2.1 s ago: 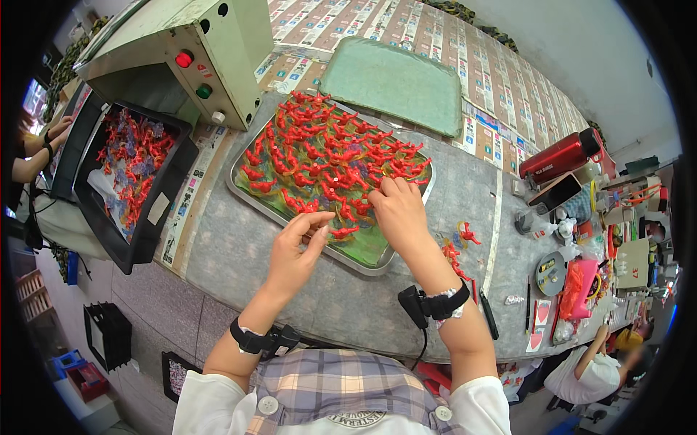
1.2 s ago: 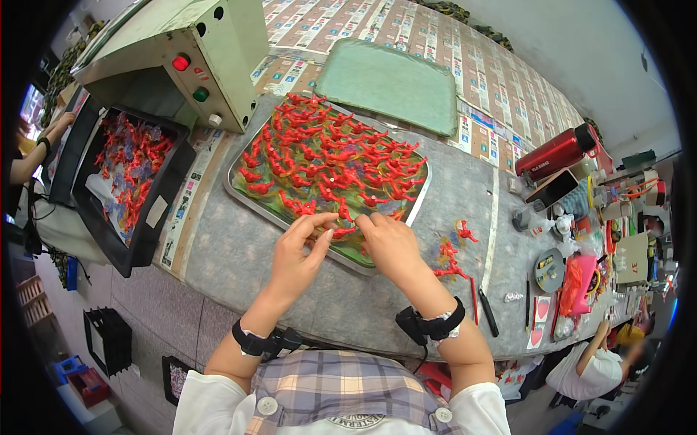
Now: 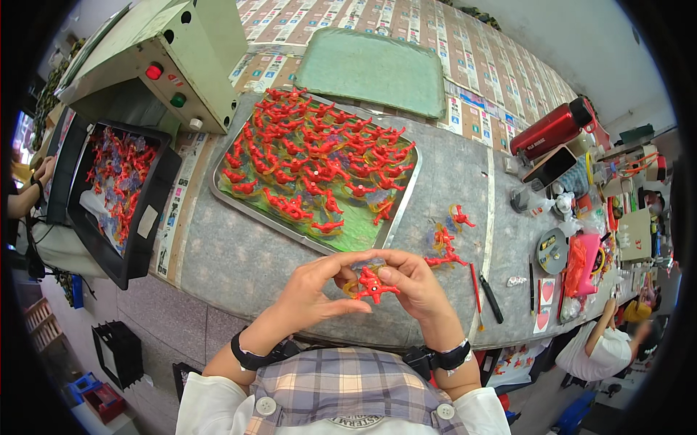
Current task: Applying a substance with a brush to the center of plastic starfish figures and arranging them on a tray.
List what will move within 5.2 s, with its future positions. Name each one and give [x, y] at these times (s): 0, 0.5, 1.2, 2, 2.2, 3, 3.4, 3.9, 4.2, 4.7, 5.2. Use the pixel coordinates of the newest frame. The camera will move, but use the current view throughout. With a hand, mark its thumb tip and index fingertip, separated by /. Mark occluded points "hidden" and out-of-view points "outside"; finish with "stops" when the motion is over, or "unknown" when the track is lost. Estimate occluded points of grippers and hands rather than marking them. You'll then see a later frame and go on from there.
red plastic starfish figure: [371, 284] [369, 279] [369, 287] [520, 376] [515, 376] hidden hidden hidden hidden hidden hidden
red plastic starfish figure: [382, 210] [382, 210] [382, 210] [382, 210] [382, 210] [382, 210] [382, 210] [382, 210] [381, 208] [402, 205] [382, 296]
red plastic starfish figure: hidden hidden hidden hidden hidden hidden hidden hidden hidden [403, 183] [388, 233]
left hand: [368, 312]/[367, 255] [360, 285]/[358, 261] [355, 258]/[361, 294] [298, 236]/[306, 245] [310, 240]/[315, 244] [334, 264]/[340, 259] [332, 271]/[337, 264] [332, 273]/[337, 265] [331, 273]/[335, 266] [333, 272]/[336, 266] [378, 320]/[383, 274]
right hand: [381, 272]/[362, 253] [380, 276]/[367, 265] [390, 266]/[371, 287] [531, 382]/[518, 376] [522, 386]/[511, 375] [431, 274]/[432, 259] [434, 239]/[437, 224] [379, 216]/[391, 168] [386, 218]/[403, 170] [398, 209]/[406, 182] [394, 292]/[388, 266]

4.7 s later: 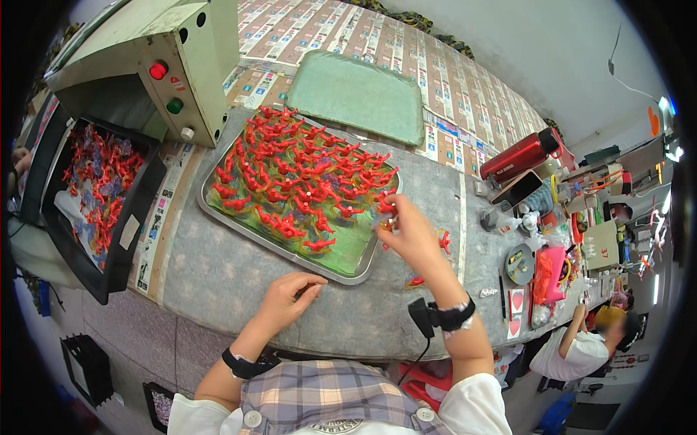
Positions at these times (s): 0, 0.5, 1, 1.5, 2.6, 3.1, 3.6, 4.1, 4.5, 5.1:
red plastic starfish figure: [387, 225] [370, 309] stops
red plastic starfish figure: [384, 204] [371, 251] [358, 292] stops
red plastic starfish figure: hidden [378, 195] [380, 187] [420, 236] hidden hidden hidden hidden hidden hidden
red plastic starfish figure: hidden hidden hidden hidden hidden hidden [349, 170] [376, 163] hidden hidden
red plastic starfish figure: hidden hidden hidden hidden hidden hidden hidden hidden [351, 195] [397, 173]
left hand: [319, 289]/[322, 283] [365, 333]/[370, 288] [366, 321]/[371, 297] [367, 318]/[371, 297] stops
right hand: [380, 229]/[388, 204] [380, 305]/[374, 281] [375, 196]/[379, 179] [417, 242]/[419, 231] [403, 193]/[401, 173] [388, 158]/[380, 150] [395, 182]/[389, 164] [374, 174]/[373, 159] [391, 189]/[389, 173] [397, 182]/[398, 169]

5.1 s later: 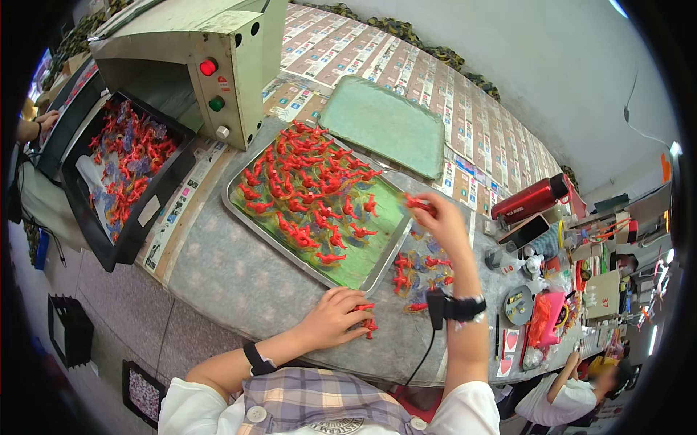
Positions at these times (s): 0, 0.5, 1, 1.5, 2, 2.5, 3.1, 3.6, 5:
red plastic starfish figure: [416, 203] [442, 214] [442, 214] hidden hidden hidden hidden hidden hidden
red plastic starfish figure: [363, 233] [363, 233] [373, 214] hidden hidden hidden hidden hidden hidden
red plastic starfish figure: [348, 207] [348, 207] [348, 207] [348, 207] [338, 208] [447, 226] hidden hidden hidden
red plastic starfish figure: hidden hidden hidden [338, 238] [338, 238] [338, 238] [349, 214] hidden hidden
right hand: [415, 211]/[418, 199] [364, 243]/[373, 220] [366, 224]/[371, 211] [437, 234]/[445, 221] [339, 216]/[344, 210] [446, 233]/[453, 224] [344, 220]/[339, 211] [405, 241]/[404, 224] [323, 239]/[325, 229]

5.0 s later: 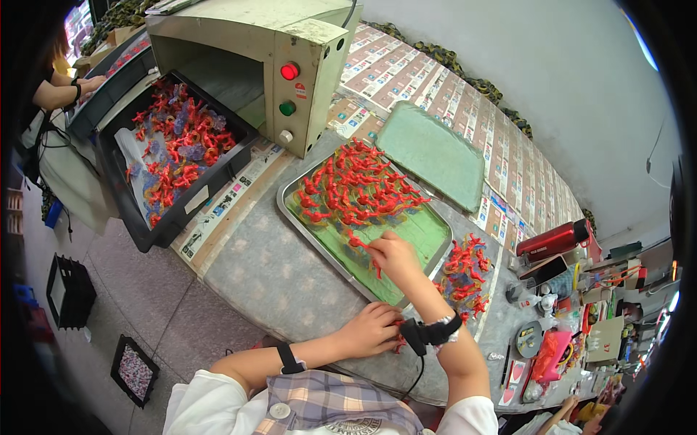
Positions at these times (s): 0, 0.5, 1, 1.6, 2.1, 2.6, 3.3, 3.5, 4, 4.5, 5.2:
red plastic starfish figure: [376, 268] [360, 258] hidden hidden hidden hidden hidden hidden hidden hidden hidden
red plastic starfish figure: hidden hidden [389, 209] [398, 222] [406, 245] [445, 245] hidden hidden hidden hidden hidden
red plastic starfish figure: hidden hidden hidden hidden hidden [372, 251] [444, 263] hidden hidden hidden hidden
red plastic starfish figure: hidden hidden hidden hidden hidden [399, 212] [399, 212] [399, 212] [401, 214] [463, 242] hidden
red plastic starfish figure: hidden hidden hidden hidden hidden hidden hidden hidden hidden [398, 201] [478, 255]
right hand: [366, 254]/[368, 244] [362, 264]/[360, 251] [478, 251]/[486, 233] [395, 230]/[402, 217] [399, 254]/[404, 244] [371, 256]/[375, 246] [447, 263]/[449, 257] [444, 279]/[450, 267] [397, 225]/[408, 211] [443, 247]/[455, 236] [470, 268]/[479, 257]

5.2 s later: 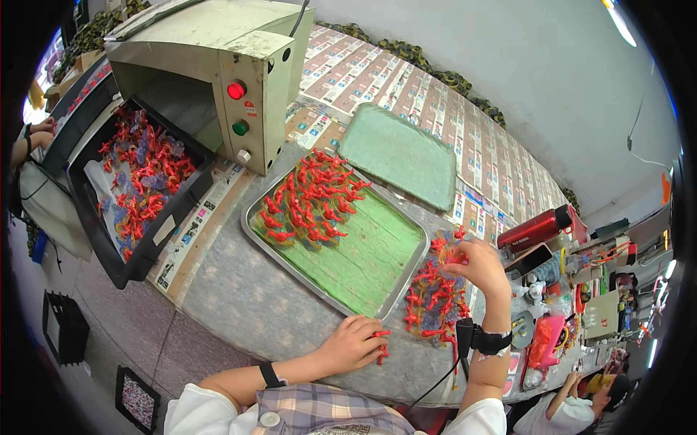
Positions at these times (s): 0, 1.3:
right hand: [448, 270]/[457, 258] [330, 214]/[332, 203]

